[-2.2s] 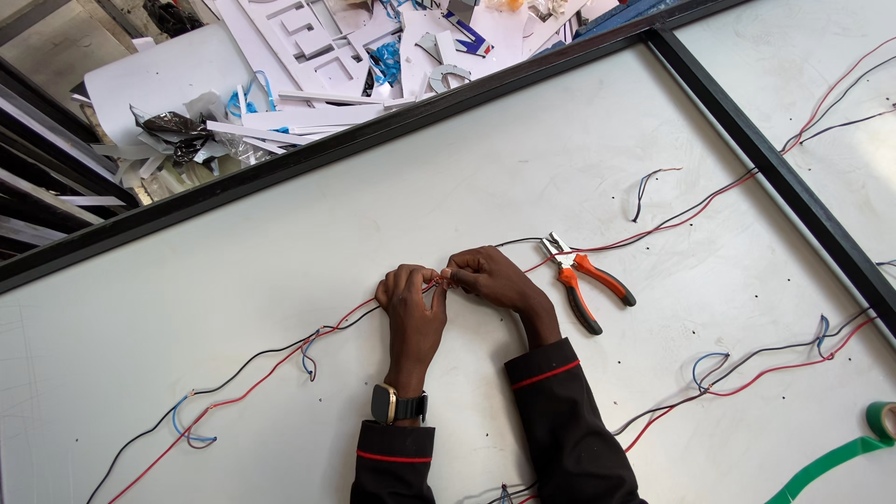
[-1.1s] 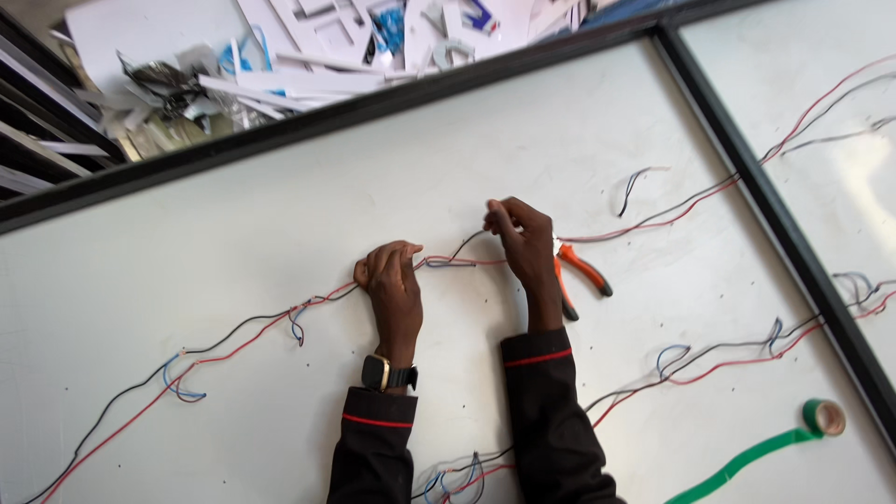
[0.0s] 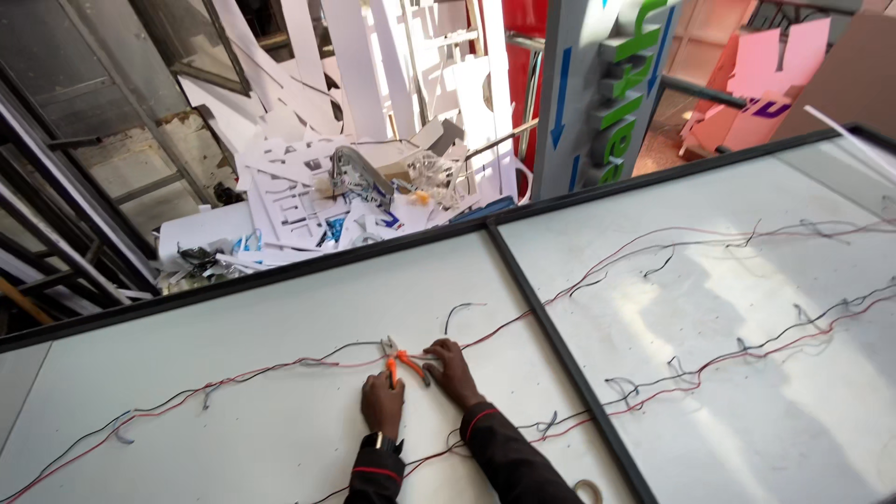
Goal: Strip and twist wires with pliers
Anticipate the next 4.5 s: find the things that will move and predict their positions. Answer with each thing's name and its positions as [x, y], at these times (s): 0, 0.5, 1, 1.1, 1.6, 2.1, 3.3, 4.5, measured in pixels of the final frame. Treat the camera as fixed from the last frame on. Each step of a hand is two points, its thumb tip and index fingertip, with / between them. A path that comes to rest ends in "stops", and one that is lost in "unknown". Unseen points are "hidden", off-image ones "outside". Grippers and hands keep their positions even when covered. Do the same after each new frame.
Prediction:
orange-handled pliers: [399, 361] [406, 408] [406, 408] [406, 408] [406, 408] hidden [481, 378] [482, 343]
long red wire: [367, 363] [418, 362] [425, 327] [429, 325] [436, 321] [431, 323] [459, 322] [455, 323]
long black wire: [367, 343] [414, 360] [425, 327] [429, 326] [436, 322] [431, 324] [459, 322] [455, 323]
left hand: [402, 375]/[396, 372] [392, 384]/[391, 369] [419, 326]/[406, 335] [420, 325]/[412, 331] [440, 320]/[429, 321] [447, 319]/[444, 317] [464, 322]/[461, 319] [471, 323]/[466, 324]
right hand: [412, 362]/[412, 346] [414, 359]/[417, 359] [447, 318]/[449, 319] [446, 316]/[449, 315] [449, 317]/[451, 313] [428, 381]/[429, 380] [483, 374]/[476, 378] [477, 359]/[477, 357]

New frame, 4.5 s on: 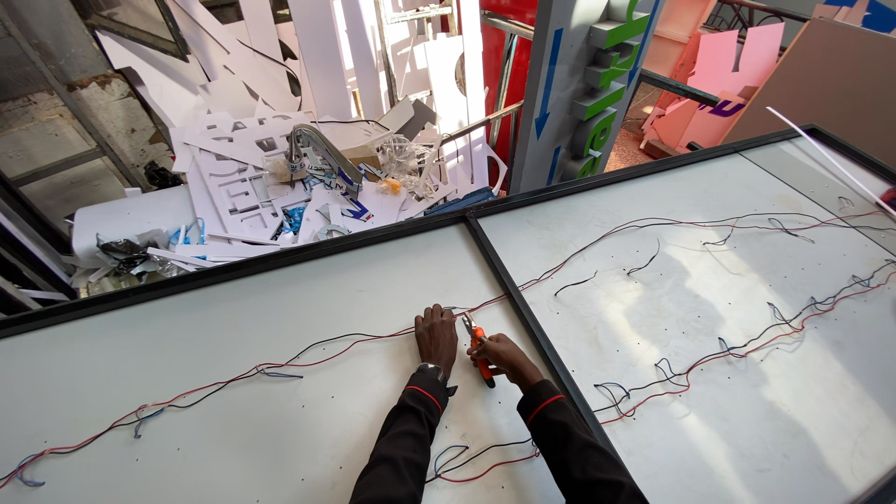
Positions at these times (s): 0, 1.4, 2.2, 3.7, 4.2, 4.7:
orange-handled pliers: [477, 344] [480, 306] [493, 313] [473, 317] [475, 315] [509, 325]
left hand: [458, 318]/[453, 319] [411, 305]/[433, 286] [446, 323]/[454, 301] [418, 317]/[433, 295] [420, 311]/[433, 289] [437, 320]/[427, 294]
right hand: [465, 358]/[464, 355] [474, 321]/[486, 312] [483, 330]/[490, 330] [473, 334]/[483, 326] [472, 334]/[488, 326] [500, 329]/[507, 341]

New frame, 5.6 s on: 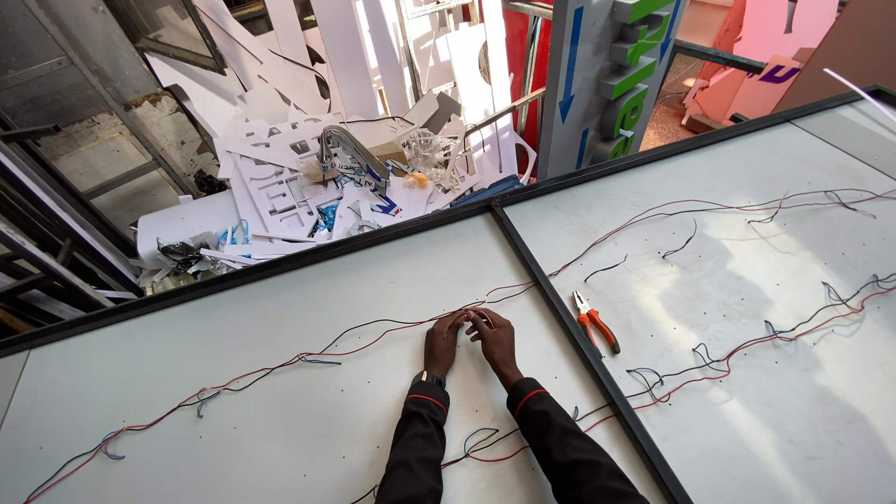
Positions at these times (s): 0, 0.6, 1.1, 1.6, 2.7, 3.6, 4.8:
long red wire: [459, 311] [459, 311] [459, 311] [459, 311] [459, 311] [477, 306] [503, 288]
long black wire: [451, 314] [451, 314] [451, 314] [451, 314] [451, 314] [475, 300] [489, 295]
short blue and black wire piece: [465, 319] [464, 325] [460, 326] [481, 313] [478, 323] [472, 306] [499, 285]
left hand: [469, 310]/[477, 306] [460, 307]/[473, 303] [437, 307]/[442, 297] [448, 323]/[456, 325] [469, 309]/[483, 318] [466, 308]/[462, 308] [496, 298]/[495, 298]
right hand: [461, 306]/[459, 301] [475, 314]/[468, 313] [465, 336]/[466, 347] [501, 289]/[499, 294] [472, 325]/[476, 324] [484, 292]/[490, 294] [495, 282]/[501, 284]

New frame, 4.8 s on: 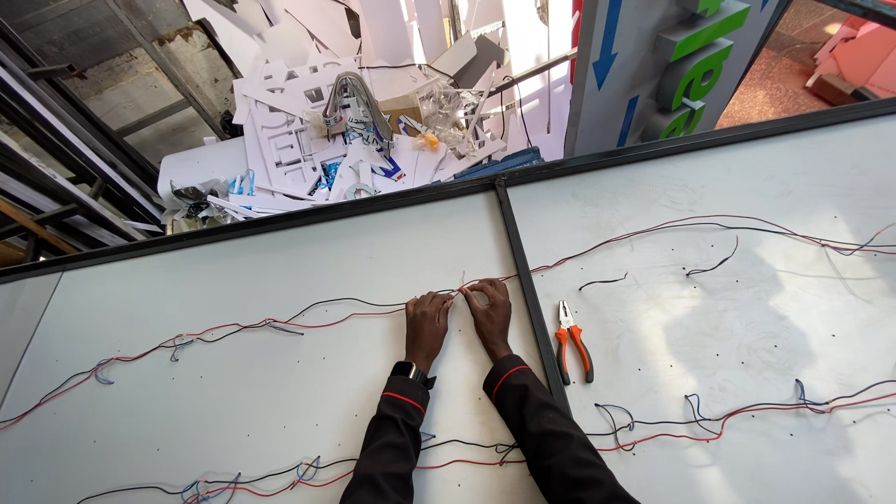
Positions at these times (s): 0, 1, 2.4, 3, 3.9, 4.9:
long red wire: [459, 291] [456, 303] [466, 307] [460, 310] [473, 318] [461, 314]
short blue and black wire piece: [462, 284] [464, 293] [468, 293] [471, 295] [477, 299] [466, 293]
left hand: [457, 297]/[460, 295] [458, 306]/[462, 307] [466, 315]/[469, 318] [456, 306]/[465, 314] [478, 311]/[477, 311] [466, 316]/[464, 315]
right hand: [453, 283]/[460, 285] [455, 298]/[461, 300] [466, 302]/[468, 307] [452, 329]/[458, 313] [465, 307]/[467, 306] [453, 304]/[462, 316]

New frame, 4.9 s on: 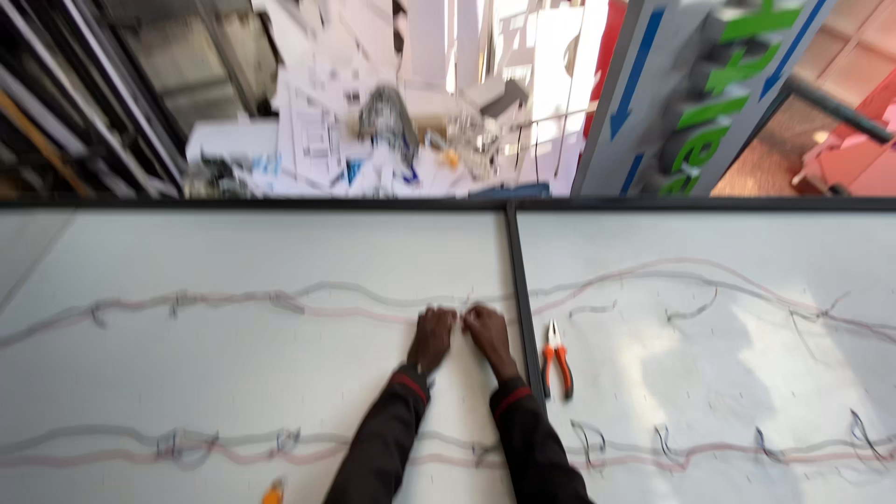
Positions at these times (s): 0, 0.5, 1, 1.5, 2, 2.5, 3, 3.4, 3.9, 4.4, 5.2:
right hand: [453, 308]/[458, 322] [451, 327]/[453, 328] [452, 331]/[454, 338] [459, 318]/[457, 321] [453, 329]/[458, 322] [460, 316]/[462, 320] [453, 327]/[456, 320] [454, 325]/[455, 327] [458, 317]/[457, 320] [462, 333]/[459, 320] [456, 319]/[451, 327]

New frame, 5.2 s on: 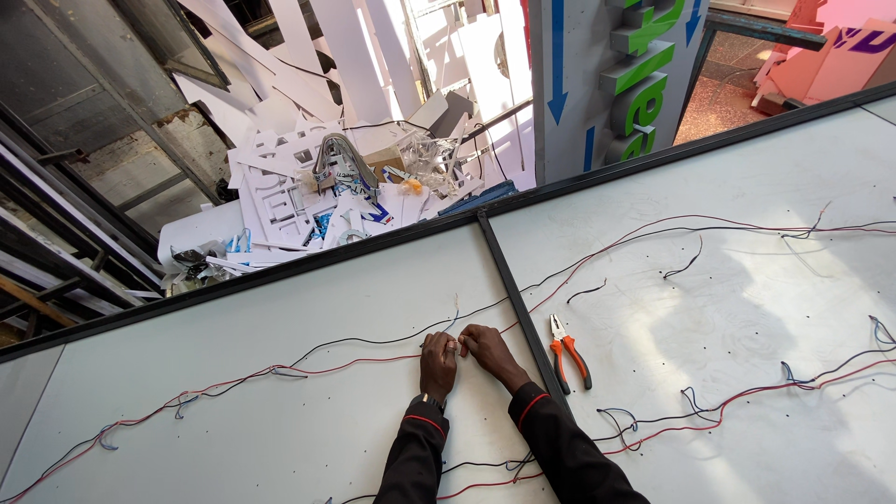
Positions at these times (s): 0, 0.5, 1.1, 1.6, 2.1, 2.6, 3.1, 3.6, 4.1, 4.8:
right hand: [451, 336]/[448, 344] [454, 339]/[450, 333] [450, 337]/[447, 343] [454, 349]/[451, 334] [455, 334]/[454, 343] [450, 337]/[445, 331] [458, 349]/[456, 337] [449, 336]/[452, 340] [454, 339]/[456, 326] [447, 345]/[452, 343]

